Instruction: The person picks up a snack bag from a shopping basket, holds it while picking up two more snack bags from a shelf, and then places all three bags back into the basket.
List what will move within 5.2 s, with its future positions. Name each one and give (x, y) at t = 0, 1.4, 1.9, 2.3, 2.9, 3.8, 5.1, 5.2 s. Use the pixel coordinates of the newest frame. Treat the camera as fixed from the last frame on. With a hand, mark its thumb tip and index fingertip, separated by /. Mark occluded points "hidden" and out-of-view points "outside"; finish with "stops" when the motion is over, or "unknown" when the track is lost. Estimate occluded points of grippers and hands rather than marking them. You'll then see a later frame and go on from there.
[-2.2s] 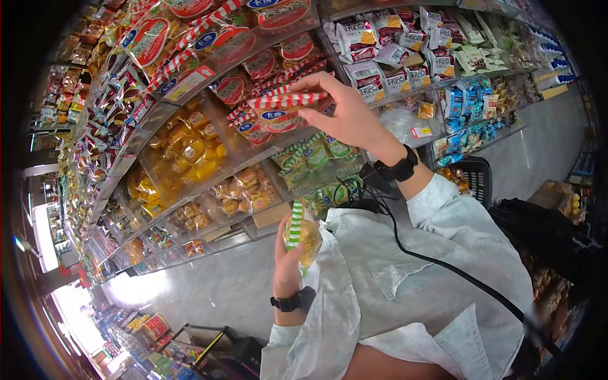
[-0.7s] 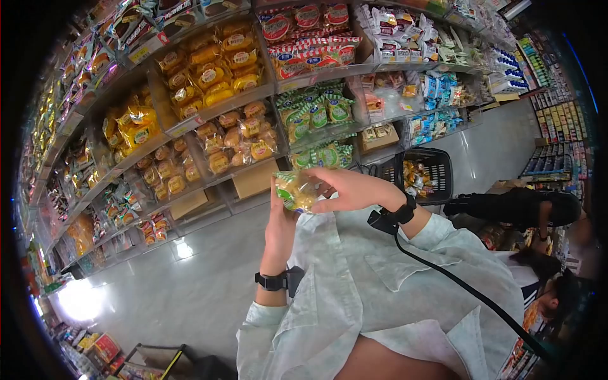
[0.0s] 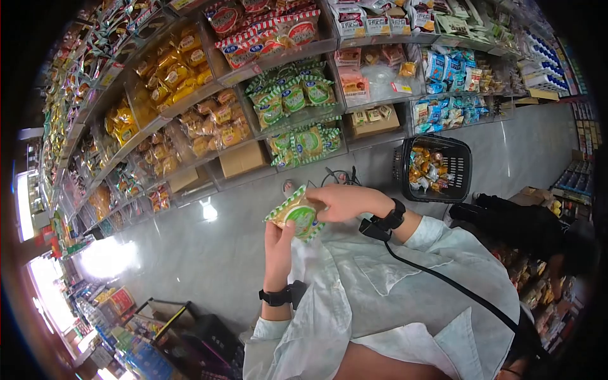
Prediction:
green-striped cake packet: (296, 216) (264, 211) (269, 169) (288, 138) (286, 118) (290, 104) stops
left hand: (294, 221)/(284, 204) (238, 240)/(234, 222) (254, 171)/(252, 158) (285, 130)/(287, 127) (286, 108)/(276, 107) (287, 119)/(287, 114) (268, 200)/(269, 193) (278, 204)/(278, 196)
right hand: (320, 218)/(303, 201) (250, 239)/(256, 220) (287, 163)/(281, 149) (317, 123)/(311, 105) (319, 120)/(304, 98) (329, 133)/(323, 122) (305, 216)/(304, 200) (325, 215)/(323, 200)

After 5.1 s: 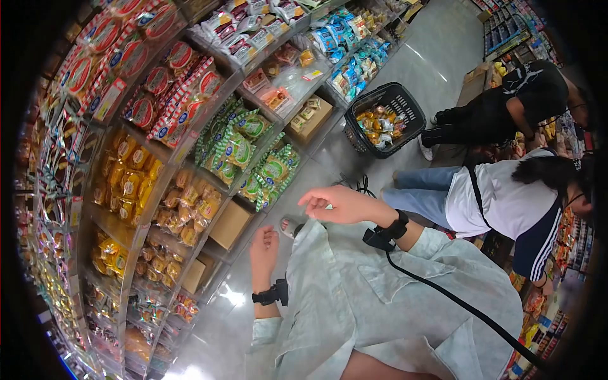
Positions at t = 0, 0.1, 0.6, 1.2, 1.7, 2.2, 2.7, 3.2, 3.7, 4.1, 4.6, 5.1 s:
teal snack bag: hidden hidden hidden hidden hidden hidden (362, 122) (362, 122) (365, 122) (367, 122) (379, 116) (397, 94)
yellow wrapped cake: hidden hidden hidden hidden hidden hidden hidden hidden hidden (367, 117) (382, 111) (402, 88)
small bun in clear wrapper: hidden hidden hidden hidden hidden hidden hidden hidden hidden hidden (388, 117) (408, 97)
white and yellow pie packet: hidden hidden hidden hidden hidden (358, 136) (358, 136) (357, 135) (358, 134) (359, 132) (370, 119) (376, 101)
left hand: (275, 234)/(271, 229) (285, 231)/(280, 226) (312, 215)/(306, 212) (298, 170)/(295, 167) (309, 141)/(307, 140) (376, 98)/(373, 99) (375, 126)/(370, 124) (367, 138)/(365, 135) (365, 136)/(364, 135) (365, 133)/(361, 132) (374, 112)/(369, 114) (379, 91)/(372, 89)
right hand: (313, 215)/(303, 205) (328, 204)/(317, 195) (354, 155)/(345, 152) (351, 116)/(345, 111) (397, 85)/(393, 83) (394, 112)/(393, 114) (375, 118)/(374, 114) (367, 123)/(362, 116) (364, 125)/(365, 119) (370, 124)/(371, 118) (383, 116)/(385, 114) (404, 97)/(406, 91)

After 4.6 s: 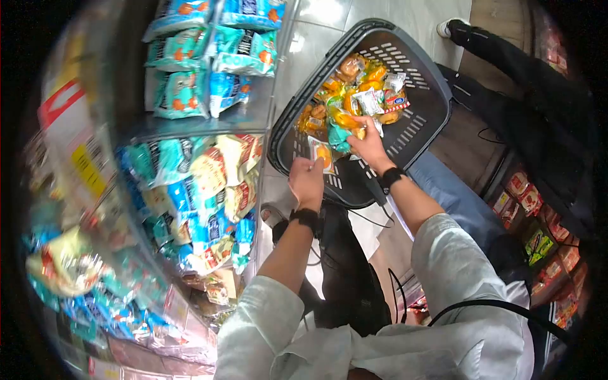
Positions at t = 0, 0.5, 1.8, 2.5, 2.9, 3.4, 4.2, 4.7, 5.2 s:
teal snack bag: (339, 137) (355, 227) outside outside outside outside outside outside outside
yellow wrapped cake: (344, 118) (372, 169) outside outside outside outside (264, 379) outside (197, 372)
small bun in clear wrapper: (359, 132) (392, 260) outside outside outside outside outside outside outside
white and yellow pie packet: (321, 155) (295, 298) outside outside outside outside outside outside outside
left hand: (321, 160)/(312, 166) (285, 333)/(270, 316) outside outside outside outside outside outside outside
right hand: (347, 140)/(351, 122) (376, 237)/(391, 202) outside outside outside outside outside outside outside

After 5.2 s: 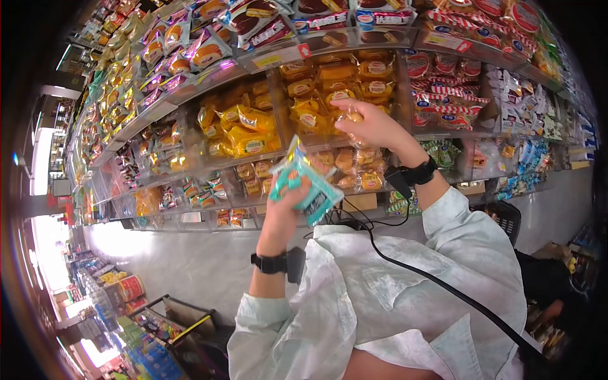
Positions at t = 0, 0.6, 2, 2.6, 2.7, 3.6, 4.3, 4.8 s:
teal snack bag: (307, 192) (249, 287) (260, 312) (301, 254) (304, 241) (250, 282) (256, 290) (285, 290)
small bun in clear wrapper: (353, 123) (320, 102) (297, 270) (321, 215) (323, 203) (324, 185) stops
white and yellow pie packet: (302, 163) (241, 268) (270, 297) (310, 232) (316, 221) (254, 263) (283, 288) (327, 279)
left hand: (304, 187)/(297, 164) (241, 288)/(240, 274) (250, 313)/(267, 292) (295, 252)/(301, 235) (301, 239)/(303, 224) (246, 284)/(256, 265) (253, 289)/(264, 277) (281, 284)/(292, 276)
right hand: (340, 125)/(335, 105) (302, 118)/(296, 101) (281, 296)/(266, 294) (327, 224)/(317, 210) (329, 214)/(321, 200) (284, 271)/(281, 256) (287, 301)/(290, 282) (332, 290)/(335, 271)

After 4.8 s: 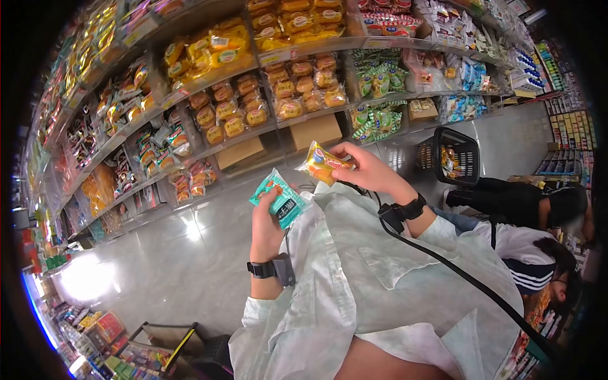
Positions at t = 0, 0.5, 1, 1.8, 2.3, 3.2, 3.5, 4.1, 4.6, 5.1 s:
teal snack bag: (277, 199) (347, 174) (361, 171) (206, 274) (181, 279) (149, 209) (146, 228) (161, 249) (177, 200) (117, 163)
white and yellow pie packet: (325, 164) (372, 152) (388, 162) (268, 253) (215, 246) (175, 207) (176, 218) (188, 221) (216, 170) (143, 123)
left hand: (272, 188)/(281, 181) (338, 160)/(345, 158) (357, 168)/(359, 160) (200, 278)/(198, 261) (173, 283)/(174, 269) (138, 216)/(149, 202) (138, 235)/(148, 219) (159, 257)/(169, 237) (177, 210)/(186, 190) (119, 171)/(124, 148)
right hand: (334, 173)/(330, 155) (394, 148)/(386, 135) (405, 150)/(394, 145) (242, 254)/(244, 248) (186, 249)/(189, 243) (145, 204)/(150, 191) (149, 214)/(152, 206) (180, 236)/(177, 212) (214, 176)/(222, 162) (135, 131)/(146, 110)

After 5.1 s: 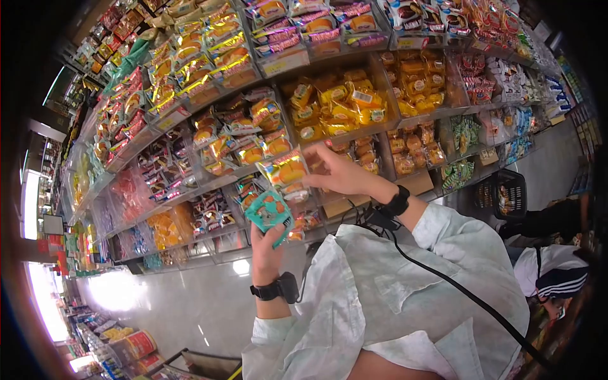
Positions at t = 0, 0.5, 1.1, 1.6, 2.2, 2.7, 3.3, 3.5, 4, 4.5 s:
teal snack bag: (269, 215) (217, 193) (307, 239) (390, 285) (467, 294) (504, 231) (512, 185) (519, 172) (533, 158) (536, 151)
white and yellow pie packet: (284, 170) (242, 158) (242, 158) (242, 158) (242, 158) hidden hidden hidden hidden hidden
left hand: (281, 226)/(273, 198) (221, 201)/(221, 182) (302, 246)/(314, 234) (385, 294)/(399, 268) (464, 292)/(462, 290) (503, 227)/(500, 235) (507, 182)/(506, 192) (515, 171)/(513, 180) (531, 166)/(526, 165) (533, 158)/(527, 154)
right hand: (305, 183)/(306, 159) (279, 177)/(281, 154) (352, 250)/(355, 233) (406, 291)/(405, 278) (477, 301)/(477, 293) (513, 253)/(511, 245) (520, 200)/(517, 191) (527, 185)/(523, 176) (537, 166)/(533, 157) (541, 156)/(537, 151)

